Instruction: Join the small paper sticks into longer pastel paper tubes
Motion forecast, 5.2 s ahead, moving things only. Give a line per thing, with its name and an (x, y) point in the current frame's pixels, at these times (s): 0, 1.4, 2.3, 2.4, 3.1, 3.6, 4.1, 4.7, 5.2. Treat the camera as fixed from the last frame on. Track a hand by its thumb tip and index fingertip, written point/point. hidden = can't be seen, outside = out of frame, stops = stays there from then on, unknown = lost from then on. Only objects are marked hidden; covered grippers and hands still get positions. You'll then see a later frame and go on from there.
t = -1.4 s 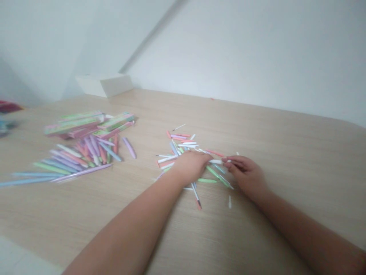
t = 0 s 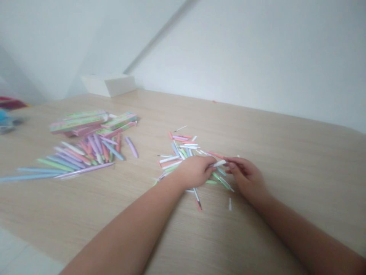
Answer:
white pen barrel: (220, 163) (221, 161) (219, 158) (218, 157) (210, 157) (213, 158) (212, 157) (214, 162) (215, 156)
thin white plastic stick: hidden hidden hidden hidden (225, 162) (224, 164) (224, 163) (234, 160) (229, 165)
left hand: (214, 169)/(214, 170) (216, 165)/(218, 159) (215, 154)/(216, 145) (213, 152)/(213, 145) (205, 147)/(207, 141) (207, 147)/(205, 143) (206, 146)/(204, 144) (210, 152)/(210, 146) (204, 152)/(203, 150)
right hand: (229, 164)/(225, 159) (230, 163)/(232, 161) (223, 166)/(220, 168) (223, 166)/(221, 170) (225, 163)/(223, 166) (224, 165)/(223, 166) (226, 165)/(223, 164) (234, 162)/(232, 160) (230, 167)/(227, 164)

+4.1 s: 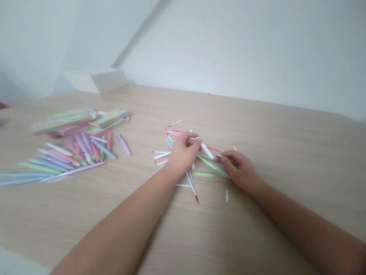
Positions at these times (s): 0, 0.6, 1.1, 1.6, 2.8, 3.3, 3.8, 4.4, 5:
white pen barrel: (207, 150) (210, 156) (211, 150) (200, 152) (203, 170) (211, 168) (211, 169) (210, 171) (212, 172)
thin white plastic stick: (220, 156) (230, 152) (225, 157) (225, 161) (224, 160) (220, 165) (219, 165) stops
left hand: (201, 140)/(199, 138) (205, 146)/(205, 140) (199, 146)/(198, 144) (192, 153)/(195, 152) (191, 164)/(193, 166) (202, 164)/(206, 165) stops
right hand: (222, 158)/(219, 158) (230, 155)/(228, 153) (225, 160)/(223, 157) (223, 163)/(222, 163) (222, 162)/(221, 163) (219, 167)/(215, 166) (219, 168)/(215, 167) (218, 168)/(215, 167) (218, 170)/(212, 166)

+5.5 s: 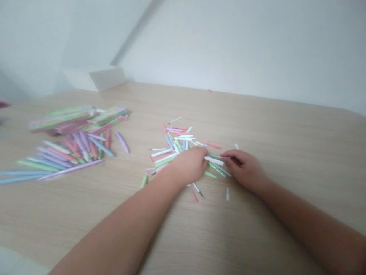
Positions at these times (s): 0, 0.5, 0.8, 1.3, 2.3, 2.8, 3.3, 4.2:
white pen barrel: (214, 160) (210, 156) (210, 157) (211, 157) (216, 160) (220, 160) (224, 171) (231, 190)
white ink refill with dark tip: (174, 120) (174, 120) (174, 120) (174, 120) (174, 120) (174, 120) (174, 118) (198, 129)
left hand: (205, 158)/(205, 161) (200, 157)/(197, 159) (199, 157)/(197, 160) (198, 160)/(197, 160) (210, 164)/(206, 165) (233, 164)/(216, 172) unknown
right hand: (223, 158)/(219, 158) (225, 157)/(222, 157) (223, 160)/(220, 161) (223, 160)/(219, 160) (221, 164)/(221, 161) (240, 142)/(240, 141) (180, 119)/(177, 115) (192, 132)/(192, 135)

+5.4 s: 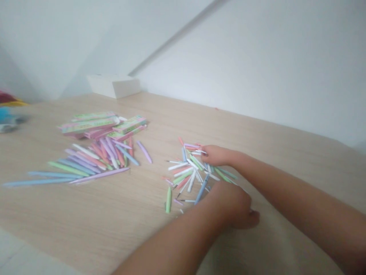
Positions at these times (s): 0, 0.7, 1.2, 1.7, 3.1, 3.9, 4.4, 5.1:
white pen barrel: hidden (246, 185) (243, 186) (240, 188) (236, 191) stops
white ink refill with dark tip: (201, 151) (278, 191) (277, 191) (255, 196) (253, 201) (251, 201) stops
left hand: (260, 216)/(240, 208) (262, 197)/(255, 198) (258, 195)/(254, 204) (246, 193)/(241, 196) (239, 195)/(236, 196) stops
right hand: (202, 157)/(206, 159) (259, 189)/(257, 195) (268, 189)/(261, 197) (261, 202)/(269, 216) (256, 205)/(261, 217) (254, 206)/(259, 218) (254, 206)/(256, 217) (253, 208)/(255, 217)

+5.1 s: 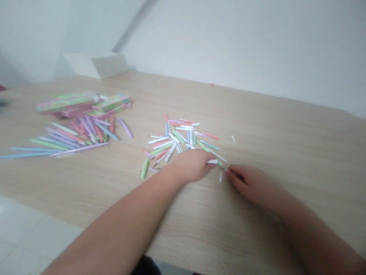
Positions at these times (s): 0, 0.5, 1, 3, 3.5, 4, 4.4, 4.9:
white pen barrel: (212, 161) (211, 162) (214, 163) (223, 162) (232, 165) (220, 154) (216, 159) (214, 158)
white ink refill with dark tip: (225, 169) (225, 169) (224, 169) (247, 156) (257, 160) (242, 147) (234, 158) (231, 159)
white tapered pen front section: hidden hidden hidden hidden (174, 138) (196, 125) (248, 165) (256, 164)
left hand: (214, 165)/(213, 164) (214, 165)/(213, 164) (215, 166)/(215, 165) (240, 162)/(223, 178) (241, 163)/(235, 182) (228, 149)/(219, 172) (227, 156)/(213, 171) (222, 157)/(209, 166)
right hand: (227, 173)/(230, 182) (227, 173)/(231, 182) (226, 173)/(230, 182) (243, 150)/(242, 141) (178, 138)/(177, 138) (189, 130)/(194, 131) (245, 164)/(245, 163) (252, 166)/(253, 163)

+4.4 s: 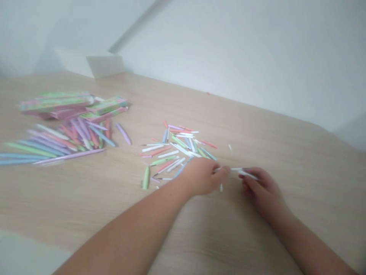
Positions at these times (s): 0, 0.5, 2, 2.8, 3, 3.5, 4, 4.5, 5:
white pen barrel: (219, 170) (216, 168) (226, 181) (223, 179) (222, 179) (226, 183) stops
white tapered pen front section: (248, 175) (255, 175) (242, 185) (242, 184) (240, 185) (238, 186) (238, 185) (239, 183) (236, 184)
left hand: (230, 167)/(215, 181) (225, 168)/(210, 175) (224, 184)/(224, 184) (227, 183)/(220, 186) (226, 182)/(219, 185) (227, 185)/(220, 186) (232, 183)/(222, 184) (232, 182)/(226, 183) (231, 185)/(224, 185)
right hand: (245, 174)/(245, 173) (252, 177)/(252, 174) (236, 186)/(231, 183) (239, 186)/(237, 185) (238, 188)/(234, 184) (237, 187)/(233, 190) (237, 187)/(236, 186) (241, 185)/(241, 193) (239, 188)/(238, 192)

